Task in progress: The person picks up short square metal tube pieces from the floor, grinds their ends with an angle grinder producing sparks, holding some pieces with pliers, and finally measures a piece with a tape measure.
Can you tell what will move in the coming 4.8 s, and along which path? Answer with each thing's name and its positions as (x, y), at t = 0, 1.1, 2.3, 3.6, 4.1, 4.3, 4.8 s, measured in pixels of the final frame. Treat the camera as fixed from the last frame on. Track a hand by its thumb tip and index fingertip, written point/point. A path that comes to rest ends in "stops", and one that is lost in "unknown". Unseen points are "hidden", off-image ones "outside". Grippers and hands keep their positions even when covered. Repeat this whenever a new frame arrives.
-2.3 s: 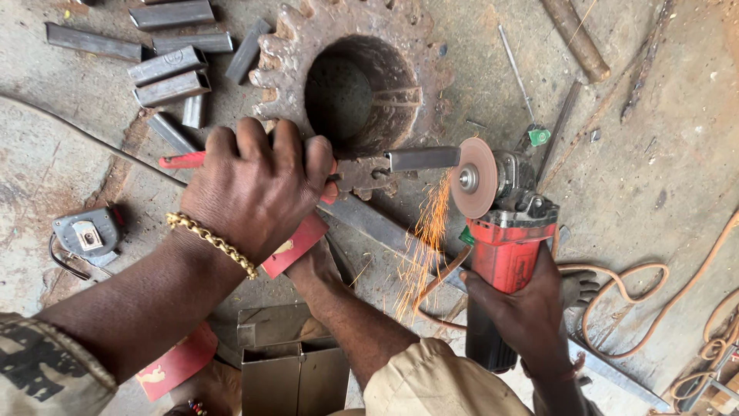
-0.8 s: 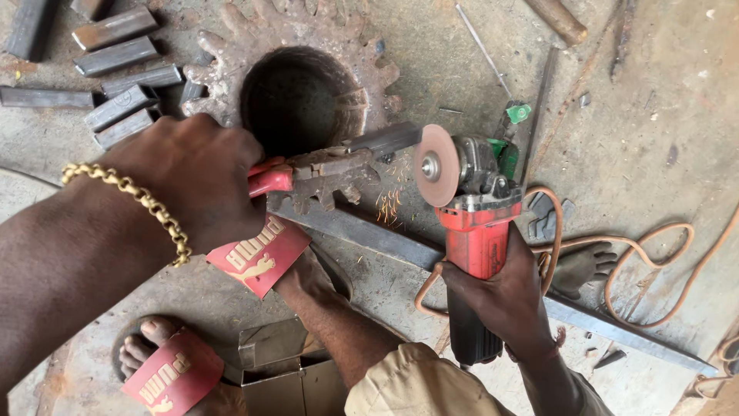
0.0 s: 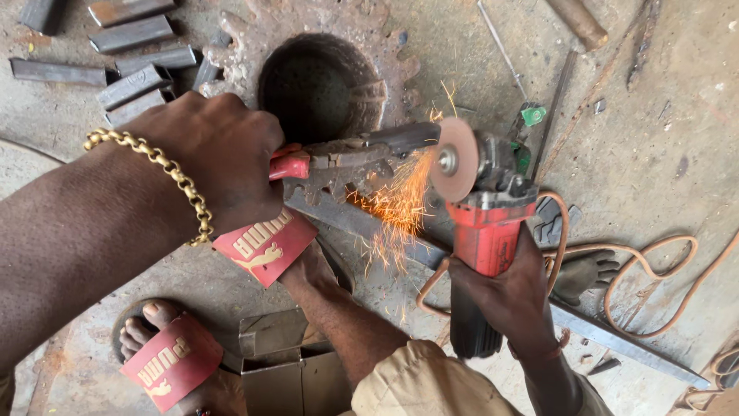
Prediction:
red and black angle grinder: (485, 235) (480, 249) (484, 244) (494, 226) (477, 240) (477, 229) (476, 228)
red-handled pliers: (298, 164) (303, 161) (297, 118) (304, 126) (260, 133) (276, 136) (280, 134)
short square metal tube: (404, 138) (406, 138) (408, 119) (413, 126) (379, 118) (391, 121) (394, 121)
left hand: (281, 203)/(255, 162) (284, 190)/(250, 177) (262, 140)/(256, 78) (273, 125)/(258, 98) (232, 168)/(221, 134) (253, 173)/(220, 140) (253, 185)/(227, 119)
right hand: (453, 263)/(484, 216) (449, 279)/(472, 239) (452, 273)/(474, 236) (458, 264)/(491, 216) (443, 270)/(475, 228) (441, 263)/(476, 216) (437, 259)/(471, 209)

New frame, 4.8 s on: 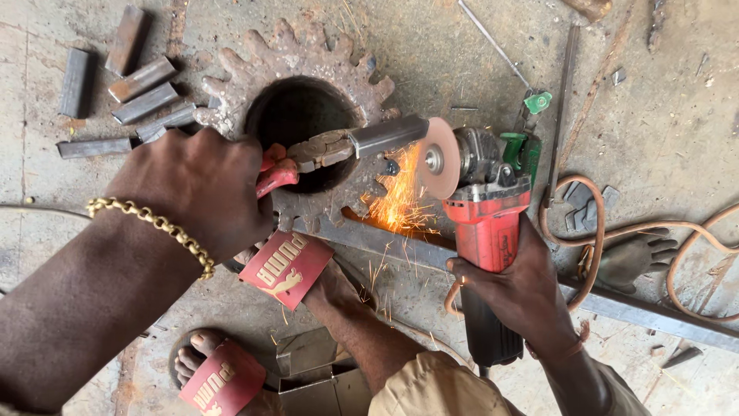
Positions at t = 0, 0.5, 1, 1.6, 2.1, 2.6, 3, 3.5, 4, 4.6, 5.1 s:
red and black angle grinder: (487, 229) (487, 224) (508, 229) (505, 233) (458, 255) (445, 260) (449, 275) (427, 269) (431, 245) (418, 250) (434, 251)
red-handled pliers: (283, 166) (288, 165) (267, 262) (246, 244) (252, 245) (260, 248) (259, 246) stops
short square metal tube: (388, 135) (393, 131) (338, 209) (284, 185) (301, 186) (312, 200) (310, 216) (305, 221) (304, 217) (301, 219) (306, 212)
left hand: (263, 217)/(234, 160) (284, 214)/(253, 148) (273, 271)/(277, 230) (251, 260)/(255, 234) (261, 256)/(260, 242) (267, 259)/(259, 237) (268, 251)/(243, 232) (268, 250)/(242, 235) (267, 246)/(241, 233) stops
right hand: (452, 264)/(481, 209) (461, 263)/(478, 214) (490, 251)/(499, 216) (497, 265)/(483, 221) (453, 286)/(454, 221) (443, 303)/(446, 209) (441, 320)/(442, 216) (423, 307)/(424, 205) (427, 288)/(424, 202) (423, 302)/(409, 220) (433, 296)/(427, 205)

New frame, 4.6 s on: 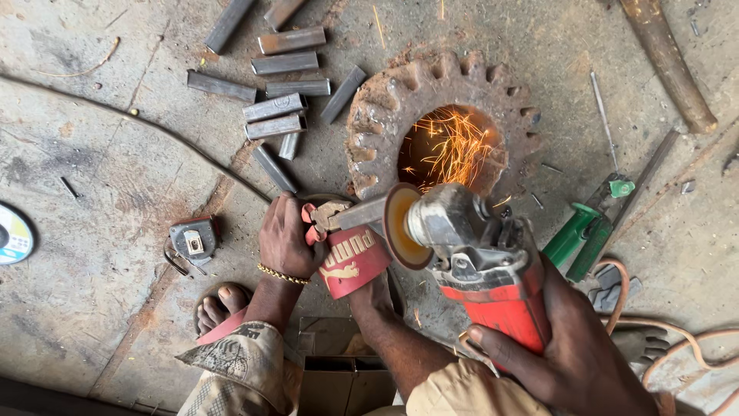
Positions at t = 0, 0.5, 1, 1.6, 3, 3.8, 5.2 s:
red and black angle grinder: (494, 295) (507, 300) (497, 299) (509, 291) (521, 283) (528, 280) (555, 287)
red-handled pliers: (313, 223) (314, 221) (313, 223) (313, 222) (313, 222) (313, 220) (282, 222)
short square metal tube: (361, 214) (370, 210) (367, 211) (369, 212) (370, 210) (368, 208) (373, 171)
left hand: (318, 229)/(303, 209) (322, 226)/(304, 208) (322, 225)/(306, 209) (322, 224)/(305, 207) (322, 223)/(304, 210) (322, 224)/(305, 210) (286, 248)/(292, 243)
right hand: (488, 344)/(491, 263) (497, 341)/(509, 254) (497, 343)/(507, 254) (501, 335)/(507, 249) (513, 327)/(512, 252) (516, 330)/(525, 247) (552, 322)/(548, 268)

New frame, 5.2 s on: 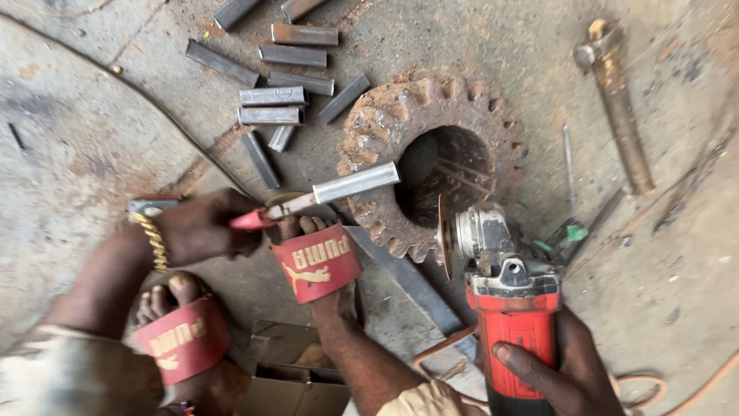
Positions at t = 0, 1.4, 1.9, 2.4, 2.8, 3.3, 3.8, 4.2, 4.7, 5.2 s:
red and black angle grinder: (514, 318) (523, 276) (528, 268) (521, 268) (503, 262) (504, 257) (521, 267) (513, 267) (497, 256) (504, 250)
red-handled pliers: (254, 218) (289, 200) (294, 198) (275, 197) (253, 193) (255, 187) (266, 186) (275, 172) (277, 151) (294, 144)
short square metal tube: (357, 183) (402, 171) (404, 171) (392, 156) (392, 150) (394, 147) (400, 144) (392, 141) (395, 135) (404, 131)
left hand: (254, 245)/(261, 242) (287, 222)/(254, 208) (298, 232)/(253, 210) (279, 226)/(275, 222) (274, 203)/(268, 197) (285, 204)/(283, 202) (262, 241)/(273, 186) (250, 206)/(233, 175) (263, 178)/(237, 159) (281, 174)/(257, 151)
right hand: (509, 351)/(509, 299) (520, 312)/(504, 262) (524, 308)/(511, 261) (511, 308)/(498, 266) (496, 301)/(477, 258) (493, 294)/(480, 256) (517, 297)/(508, 255) (504, 307)/(490, 260) (491, 291)/(475, 246) (492, 283)/(485, 236)

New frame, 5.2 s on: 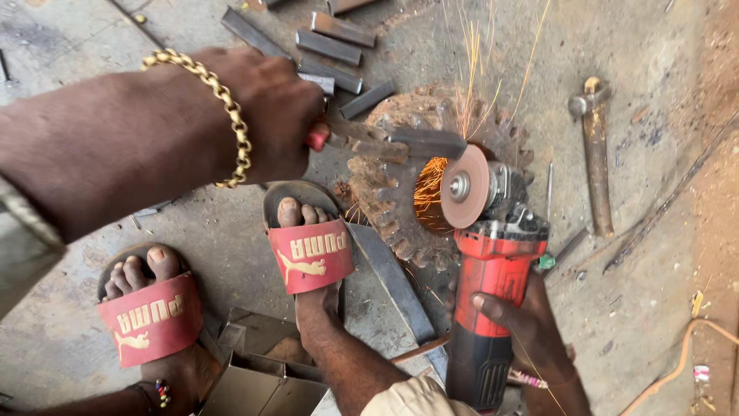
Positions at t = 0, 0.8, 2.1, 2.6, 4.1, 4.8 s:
red and black angle grinder: (492, 268) (582, 266) (499, 230) (456, 263) hidden hidden
red-handled pliers: (319, 134) (438, 287) outside outside outside outside
short square metal tube: (427, 142) (552, 228) (112, 84) (76, 98) (61, 112) (61, 112)
tape measure: (146, 182) (146, 182) (146, 182) (146, 182) (231, 200) (312, 209)
left hand: (302, 161)/(279, 134) (437, 341)/(419, 278) outside outside (54, 95)/outside (44, 76)/(50, 51)
right hand: (479, 297)/(473, 253) (590, 265)/(558, 241) (518, 237)/(496, 229) (459, 240)/(475, 245) (137, 210)/(170, 176) (253, 204)/(256, 189)

